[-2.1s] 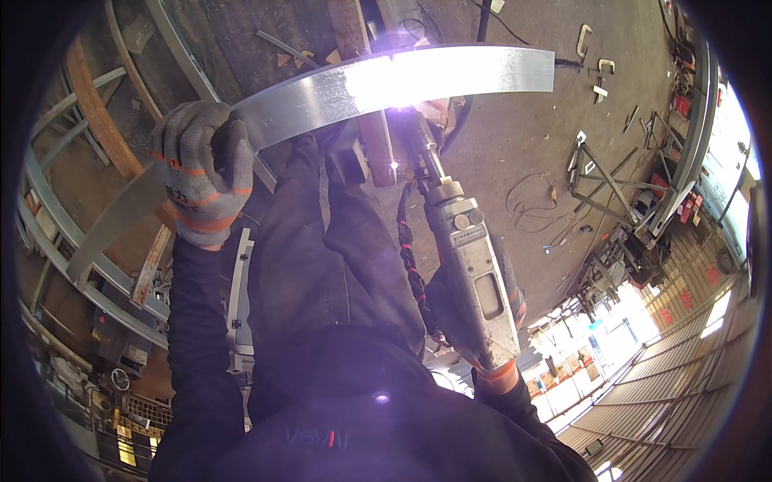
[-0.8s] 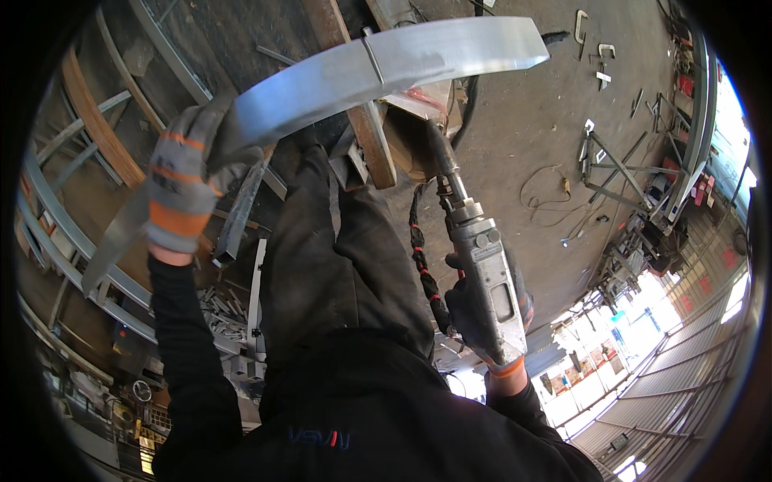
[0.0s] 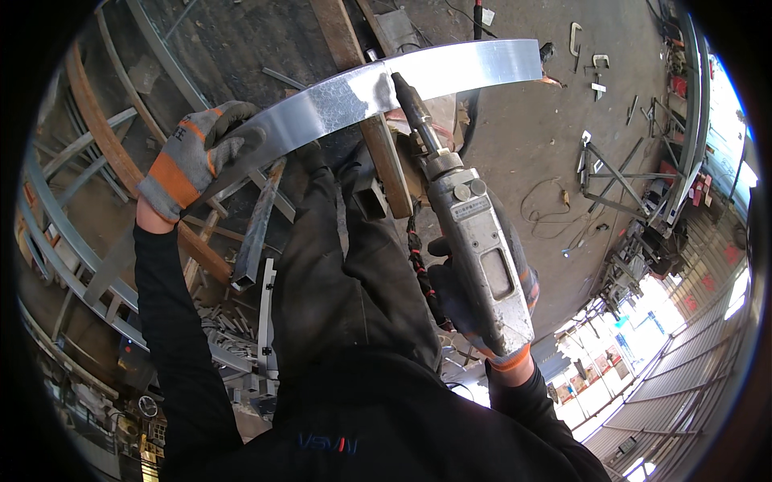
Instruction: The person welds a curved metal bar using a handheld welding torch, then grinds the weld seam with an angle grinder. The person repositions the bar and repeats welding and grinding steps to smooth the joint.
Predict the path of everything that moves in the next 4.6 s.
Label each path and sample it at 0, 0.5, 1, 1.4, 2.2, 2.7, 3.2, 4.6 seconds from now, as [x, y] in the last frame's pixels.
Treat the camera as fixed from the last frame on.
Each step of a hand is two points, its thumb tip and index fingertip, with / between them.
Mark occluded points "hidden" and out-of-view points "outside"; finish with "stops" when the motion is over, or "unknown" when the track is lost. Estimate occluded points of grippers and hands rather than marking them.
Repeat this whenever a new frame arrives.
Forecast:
curved silver metal bar: [314, 112] [315, 115] [318, 116] [319, 116] [319, 113] [321, 112] [322, 110] [327, 105]
handheld welding torch: [473, 229] [471, 219] [477, 217] [479, 216] [482, 223] [484, 226] [485, 232] [486, 247]
left hand: [241, 143]/[246, 109] [242, 148]/[245, 109] [244, 152]/[245, 111] [244, 154]/[248, 112] [256, 155]/[252, 112] [253, 156]/[252, 111] [253, 153]/[252, 113] [242, 147]/[245, 115]
right hand: [510, 262]/[450, 237] [474, 259]/[452, 232] [469, 281]/[458, 242] [460, 304]/[462, 244] [494, 297]/[467, 256] [488, 305]/[470, 260] [477, 309]/[467, 264] [462, 315]/[464, 272]

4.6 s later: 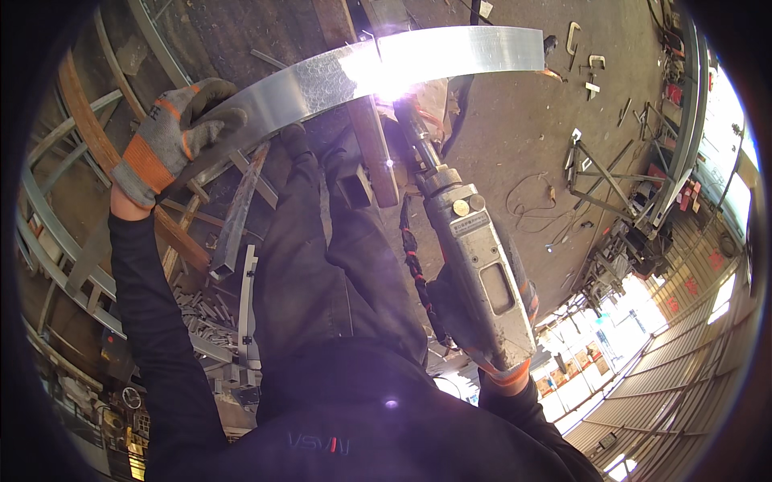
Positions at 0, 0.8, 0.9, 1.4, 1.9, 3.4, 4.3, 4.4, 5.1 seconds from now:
handheld welding torch: [475, 241] [493, 251] [490, 244] [480, 209] [480, 206] [486, 202] [487, 213] [487, 214] [485, 222]
left hand: [221, 128]/[227, 95] [218, 149]/[222, 95] [217, 142]/[223, 93] [220, 134]/[229, 92] [225, 140]/[232, 92] [220, 138]/[229, 94] stops
right hand: [448, 312]/[452, 266] [484, 296]/[470, 249] [485, 297]/[467, 248] [485, 265]/[459, 231] [479, 263]/[463, 223] [475, 300]/[477, 228] [505, 291]/[477, 247] unknown

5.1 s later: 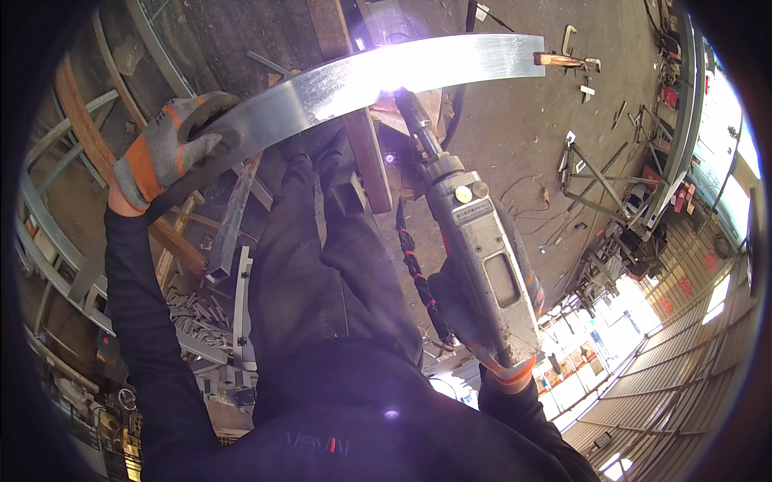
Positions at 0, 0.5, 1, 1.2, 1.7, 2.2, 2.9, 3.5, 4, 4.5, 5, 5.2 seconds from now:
handheld welding torch: [476, 230] [475, 235] [475, 242] [475, 245] [466, 246] hidden hidden hidden hidden hidden hidden hidden
left hand: [217, 140]/[227, 100] [212, 137]/[225, 102] [212, 139]/[228, 99] [210, 141]/[229, 101] [219, 149]/[214, 84] [223, 149]/[229, 99] [225, 139]/[233, 100] [227, 143]/[223, 103] [225, 149]/[219, 101] [224, 148]/[220, 100] [229, 143]/[222, 102] [233, 140]/[225, 106]

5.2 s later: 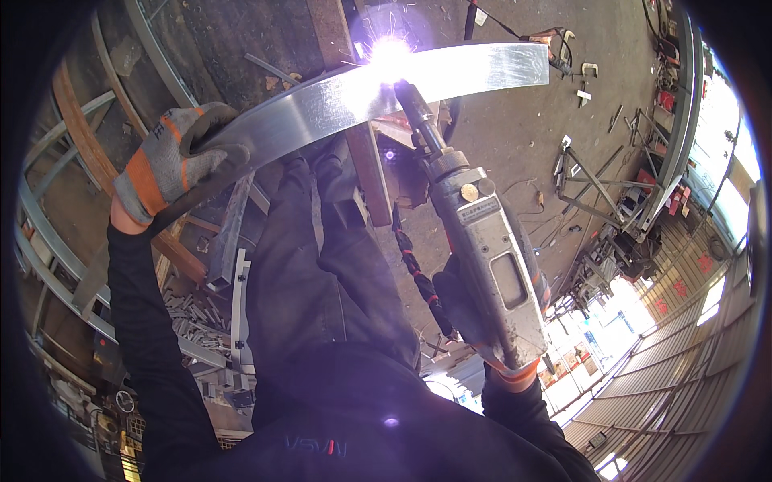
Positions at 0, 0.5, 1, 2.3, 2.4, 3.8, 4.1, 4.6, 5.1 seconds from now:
curved silver metal bar: [314, 111] [315, 108] [317, 106] [324, 100] [324, 100] [299, 63] [299, 69] [307, 96] [325, 136]
handheld welding torch: hidden hidden hidden hidden hidden [484, 264] [484, 255] [490, 244] [524, 283]
left hand: [236, 157]/[227, 120] [240, 154]/[233, 124] [234, 155]/[233, 118] [226, 153]/[231, 116] [226, 154]/[231, 116] [184, 137]/[194, 78] [194, 144]/[198, 80] [236, 174]/[219, 103] [264, 198]/[248, 129]

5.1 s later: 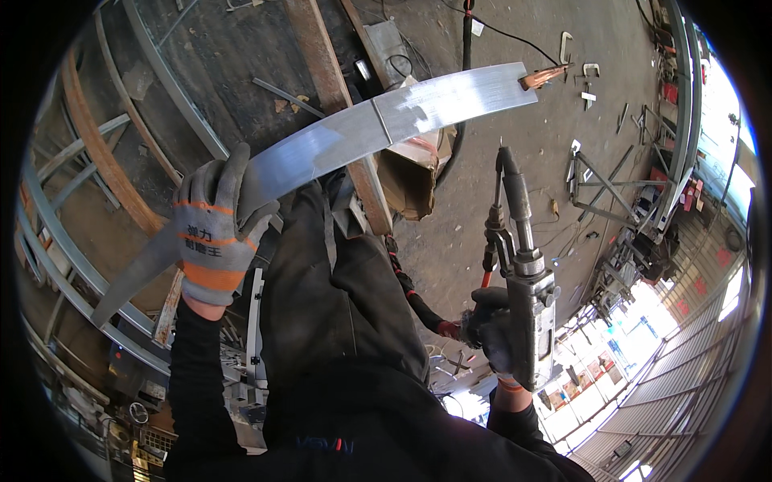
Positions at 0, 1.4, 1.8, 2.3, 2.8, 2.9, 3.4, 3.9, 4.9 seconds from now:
curved silver metal bar: [320, 147] [326, 165] [339, 161] [339, 150] [337, 151] [337, 152] [339, 152] [342, 145] [258, 466]
handheld welding torch: [528, 283] [512, 299] [487, 293] [483, 283] [484, 279] [484, 279] [484, 281] [505, 284] [586, 251]
left hand: [267, 207]/[248, 142] [280, 214]/[264, 167] [279, 212]/[272, 160] [277, 210]/[267, 151] [276, 212]/[269, 148] [276, 212]/[269, 149] [276, 211]/[269, 147] [283, 211]/[264, 151] [240, 472]/outside
right hand: [470, 324]/[475, 296] [498, 319]/[499, 296] [464, 325]/[474, 293] [459, 311]/[472, 278] [462, 303]/[467, 297] [462, 304]/[467, 300] [460, 309]/[466, 289] [479, 316]/[482, 281] [572, 279]/[586, 246]

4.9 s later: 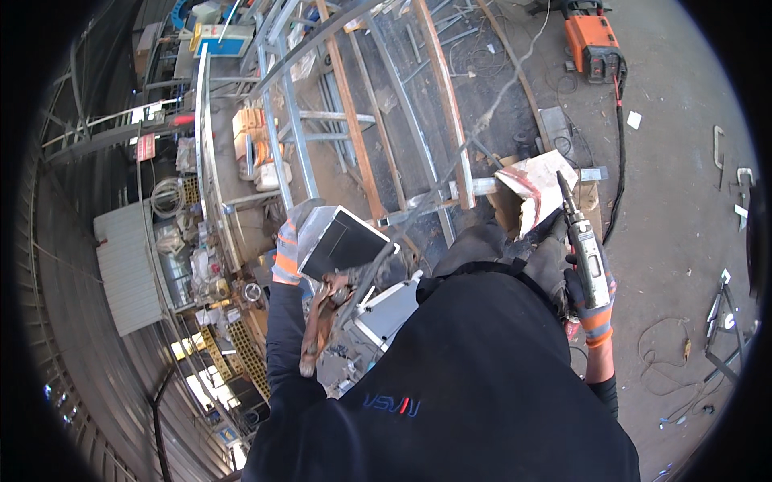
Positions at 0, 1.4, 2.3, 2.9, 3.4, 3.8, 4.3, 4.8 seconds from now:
curved silver metal bar: [328, 235] [316, 297] [422, 159] [453, 148] [450, 145] [448, 147] [449, 142] [443, 127]
handheld welding torch: [585, 251] [585, 252] [594, 254] [527, 291] [503, 252] [512, 258] [517, 261] [520, 255]
left hand: [318, 233]/[308, 207] [309, 250]/[308, 227] [379, 198]/[378, 167] [428, 154]/[436, 148] [429, 169]/[429, 137] [424, 158]/[430, 131] [450, 158]/[449, 132] [421, 139]/[424, 125]
right hand: [570, 276]/[583, 243] [573, 279]/[581, 248] [579, 281]/[589, 251] [505, 299]/[520, 279] [484, 263]/[491, 242] [495, 266]/[501, 247] [495, 270]/[509, 251] [496, 265]/[511, 249]

